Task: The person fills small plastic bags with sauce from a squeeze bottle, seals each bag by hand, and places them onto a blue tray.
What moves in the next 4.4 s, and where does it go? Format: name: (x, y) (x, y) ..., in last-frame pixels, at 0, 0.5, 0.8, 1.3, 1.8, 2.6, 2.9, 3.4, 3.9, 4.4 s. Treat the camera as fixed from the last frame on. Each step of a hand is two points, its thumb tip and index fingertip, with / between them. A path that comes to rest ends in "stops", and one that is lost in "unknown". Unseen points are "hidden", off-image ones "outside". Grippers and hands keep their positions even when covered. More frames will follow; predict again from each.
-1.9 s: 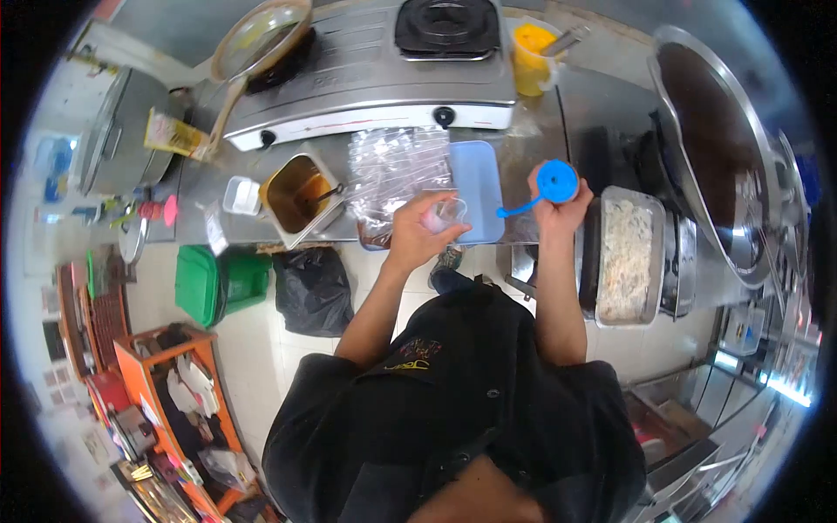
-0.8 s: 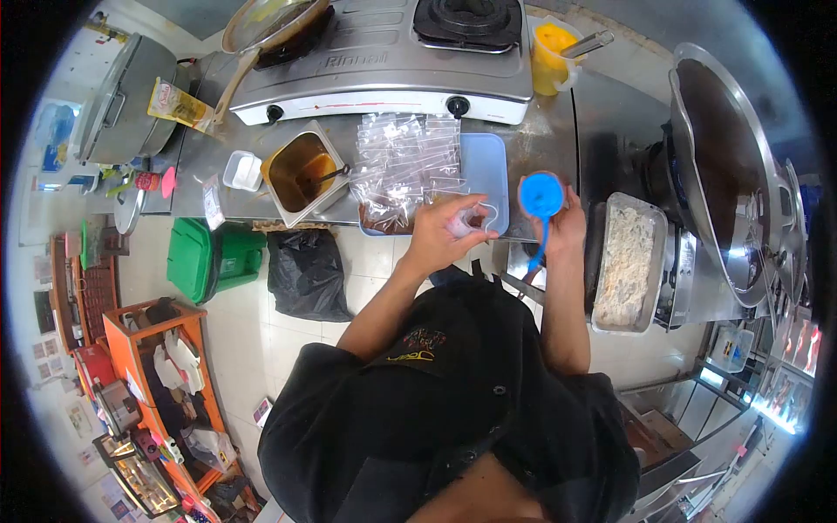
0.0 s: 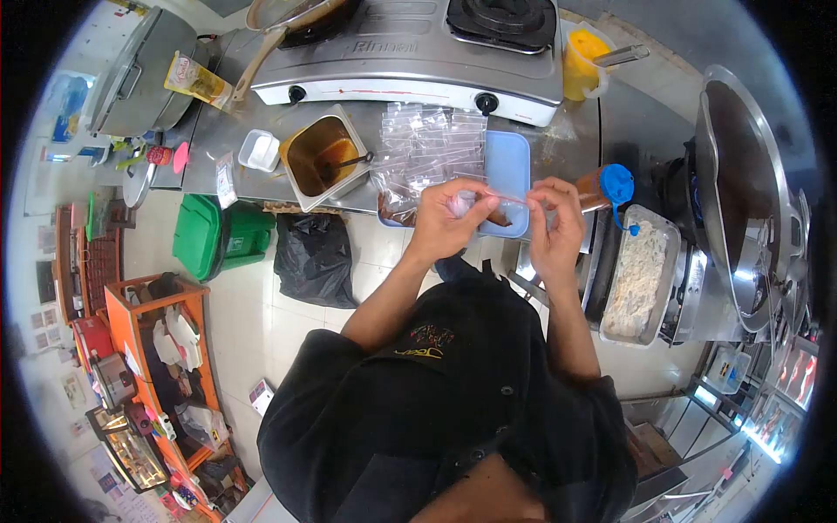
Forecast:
small clear zip bag: (504, 209) (506, 209) (503, 203) (506, 209) (496, 202) (495, 136) stops
small clear zip bag: hidden hidden hidden hidden hidden hidden hidden (513, 231) (511, 252) (510, 268)
bunch of empty plastic bags: (456, 207) (460, 208) (454, 207) (463, 211) (460, 203) (444, 233) (458, 230) (491, 247) (481, 261) (489, 273)
left hand: (495, 202)/(495, 190) (492, 193)/(493, 191) (486, 188)/(487, 187) (494, 200)/(493, 198) (484, 189)/(485, 189) (453, 233)/(467, 200) (470, 231)/(481, 192) (513, 262)/(522, 216) (502, 262)/(500, 262) (507, 273)/(507, 280)
right hand: (528, 200)/(533, 191) (522, 202)/(539, 170) (521, 200)/(540, 167) (513, 201)/(537, 165) (509, 191)/(513, 181) (510, 120)/(516, 115) (475, 199)/(477, 177) (521, 219)/(527, 210) (520, 237)/(528, 218) (511, 269)/(515, 273)

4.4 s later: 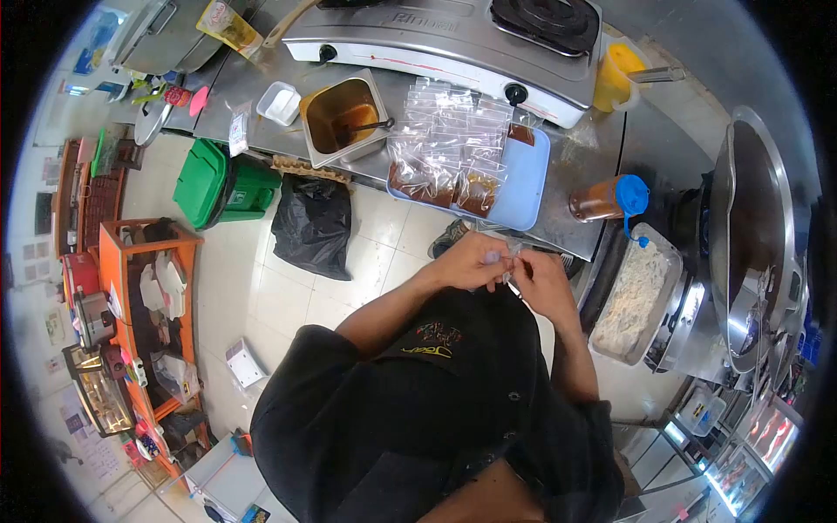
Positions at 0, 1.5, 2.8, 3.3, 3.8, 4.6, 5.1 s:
small clear zip bag: (513, 258) (516, 215) (523, 204) (536, 214) (522, 209) (527, 137) (522, 135)
bunch of empty plastic bags: (492, 259) (497, 216) (501, 206) (492, 207) (477, 194) (449, 207) (470, 232)
left hand: (509, 262)/(508, 270) (528, 236)/(525, 190) (528, 212)/(525, 180) (523, 203)/(520, 202) (508, 191)/(507, 189) (461, 191)/(477, 177) (492, 230)/(501, 189)
right hand: (514, 259)/(517, 264) (608, 193)/(627, 186) (530, 218)/(542, 204) (545, 213)/(573, 179) (537, 202)/(559, 169) (532, 125)/(538, 127) (491, 209)/(493, 196)

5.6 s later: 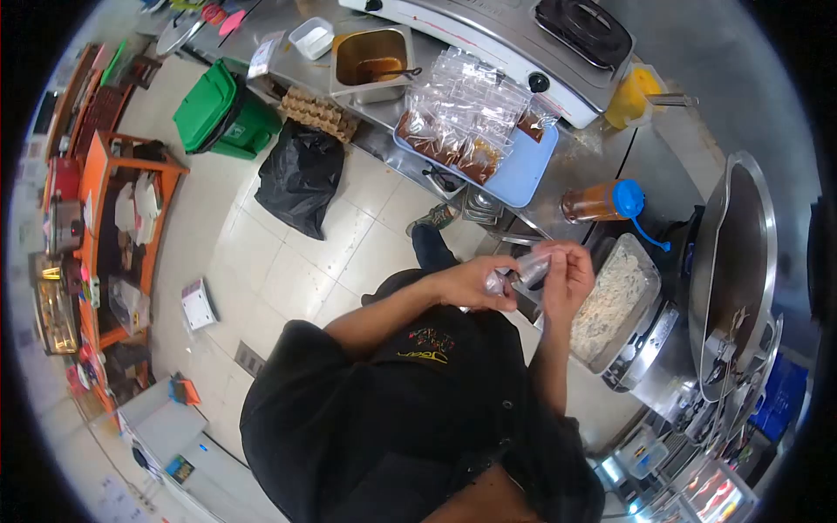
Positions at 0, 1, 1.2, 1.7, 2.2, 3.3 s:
small clear zip bag: (532, 265) (495, 209) (494, 216) (528, 190) (516, 174) (515, 184)
bunch of empty plastic bags: (497, 281) (473, 205) (481, 198) (502, 181) (495, 175) (498, 184)
left hand: (509, 304)/(526, 274) (496, 214)/(485, 220) (492, 215)/(479, 214) (519, 191)/(520, 172) (519, 195)/(534, 160) (519, 193)/(537, 166)
right hand: (542, 252)/(545, 246) (500, 211)/(501, 218) (495, 215)/(500, 222) (538, 198)/(538, 205) (618, 211)/(580, 181) (627, 193)/(627, 191)

